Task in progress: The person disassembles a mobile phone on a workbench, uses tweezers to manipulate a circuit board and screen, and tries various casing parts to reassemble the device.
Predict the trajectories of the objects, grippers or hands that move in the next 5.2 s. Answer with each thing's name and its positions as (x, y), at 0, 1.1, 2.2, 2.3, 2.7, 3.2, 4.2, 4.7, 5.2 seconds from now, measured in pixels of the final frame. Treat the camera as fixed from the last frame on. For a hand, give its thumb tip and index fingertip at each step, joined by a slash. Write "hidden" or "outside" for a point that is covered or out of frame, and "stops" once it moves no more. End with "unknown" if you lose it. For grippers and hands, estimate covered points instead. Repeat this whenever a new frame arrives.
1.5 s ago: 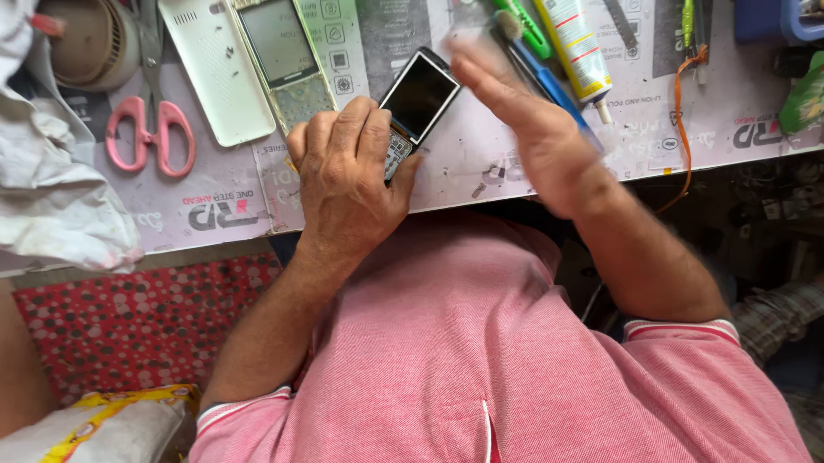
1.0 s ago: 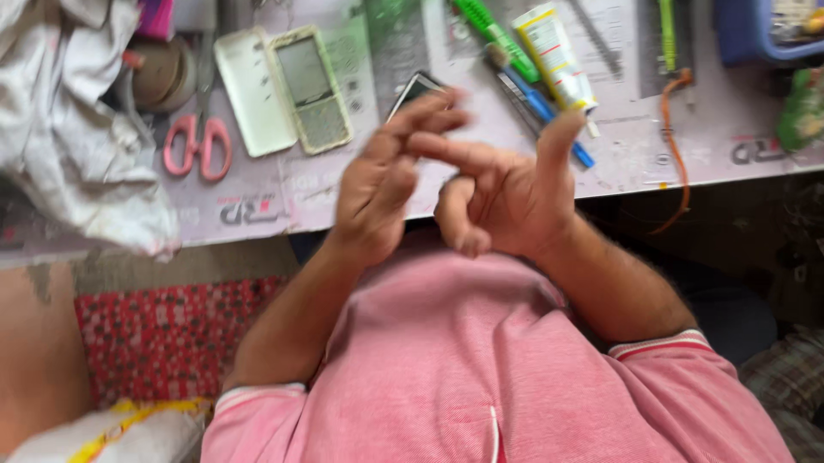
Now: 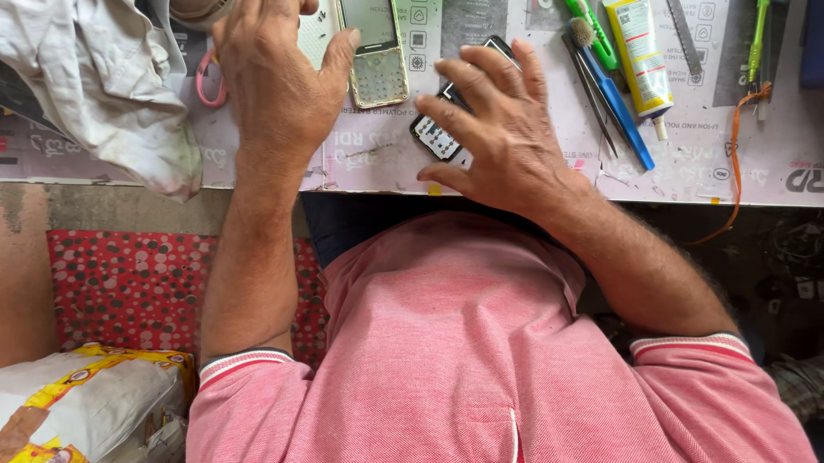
black phone body with screen and exposed keypad board: (463, 105) (537, 71) (318, 104) (327, 103) (403, 79) (407, 65) (417, 67) (445, 65) (447, 68)
white phone front casing with keypad: (373, 39) (373, 39) (386, 39) (423, 40) (475, 38) (521, 45) (500, 85) (505, 57) (485, 58)
left hand: (346, 42)/(312, 16) (479, 97)/(458, 64) (296, 86)/(338, 72) (310, 87)/(348, 72) (409, 59)/(413, 40) (409, 50)/(411, 39) (444, 77)/(428, 50) (340, 34)/(456, 39) (349, 39)/(468, 33)
right hand: (427, 180)/(421, 108) (516, 106)/(569, 41) (418, 111)/(408, 75) (438, 113)/(447, 78) (483, 97)/(508, 7) (550, 86)/(522, 68) (558, 83)/(487, 76) (522, 112)/(498, 48) (498, 109)/(486, 43)

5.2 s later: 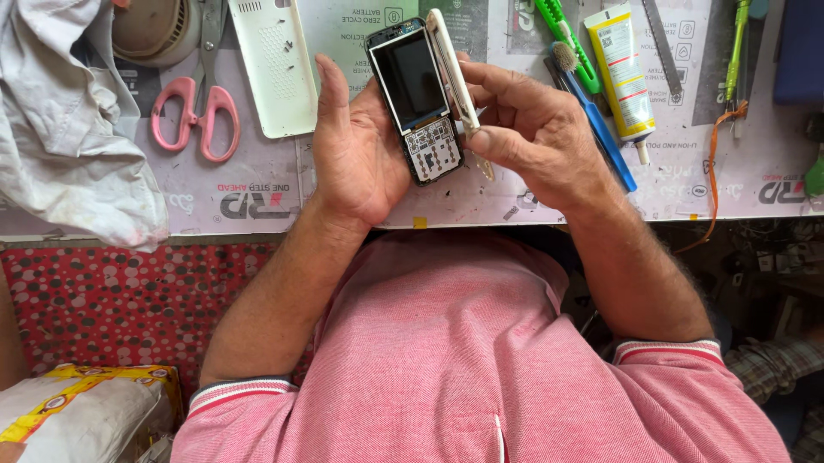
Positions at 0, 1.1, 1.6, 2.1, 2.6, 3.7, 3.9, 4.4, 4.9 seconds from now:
black phone body with screen and exposed keypad board: (416, 103) (411, 101) (413, 104) (399, 101) (414, 98) (409, 92) (408, 93) (438, 99) (461, 107)
white phone front casing with keypad: (458, 90) (473, 87) (454, 90) (425, 87) (419, 92) (411, 87) (410, 88) (436, 102) (460, 117)
left hand: (306, 61)/(440, 51) (313, 70)/(427, 45) (330, 66)/(427, 56) (340, 79)/(433, 54) (340, 80)/(430, 52) (342, 82)/(423, 49) (369, 85)/(421, 52) (422, 88)/(406, 49) (441, 128)/(428, 75)
right hand: (474, 140)/(460, 62) (501, 110)/(487, 76) (469, 135)/(463, 92) (423, 149)/(432, 79) (420, 158)/(432, 76) (415, 156)/(427, 85) (413, 155)/(426, 82) (476, 120)/(488, 103) (479, 139)/(495, 101)

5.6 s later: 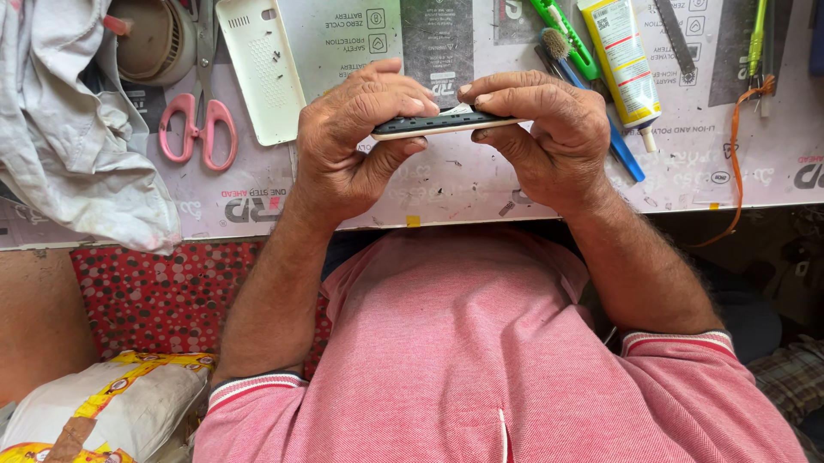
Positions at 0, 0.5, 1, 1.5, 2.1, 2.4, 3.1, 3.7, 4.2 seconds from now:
black phone body with screen and exposed keypad board: (444, 121) (452, 127) (450, 120) (450, 119) (453, 115) (452, 116) (460, 116) (442, 115) (438, 124)
white phone front casing with keypad: (445, 130) (451, 138) (452, 135) (451, 135) (456, 130) (454, 131) (462, 129) (442, 120) (437, 111)
left hand: (430, 149)/(418, 112) (454, 148)/(436, 122) (443, 150)/(424, 126) (445, 151)/(425, 128) (429, 151)/(418, 110) (426, 148)/(413, 111) (434, 144)/(419, 118) (405, 120)/(396, 96) (416, 134)/(400, 79)
right hand: (473, 137)/(487, 106) (453, 147)/(471, 116) (473, 145)/(482, 112) (468, 143)/(478, 112) (491, 130)/(509, 103) (489, 131)/(507, 104) (486, 139)/(501, 104) (493, 125)/(490, 79) (470, 124)/(478, 97)

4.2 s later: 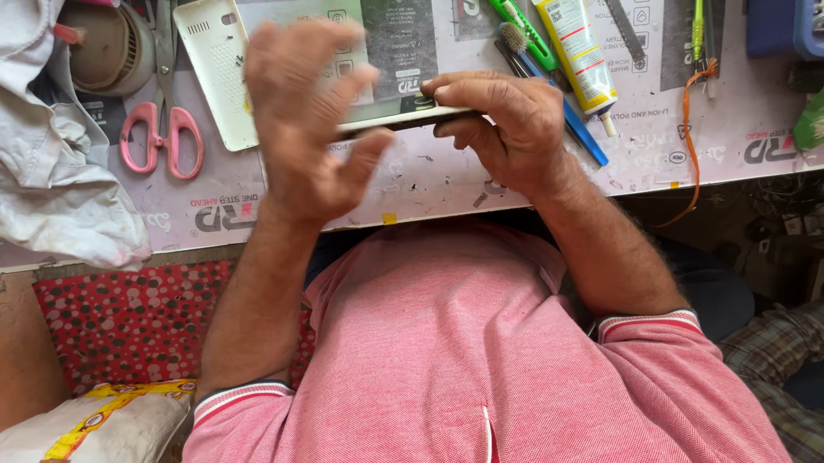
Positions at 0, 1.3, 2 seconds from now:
black phone body with screen and exposed keypad board: (406, 123) (423, 130) (417, 133)
white phone front casing with keypad: (403, 111) (423, 120) (417, 125)
left hand: (383, 133)/(362, 80) (423, 140)/(416, 108) (414, 132)/(410, 110)
right hand: (437, 122)/(443, 94) (426, 141)/(438, 111) (418, 144)/(426, 115)

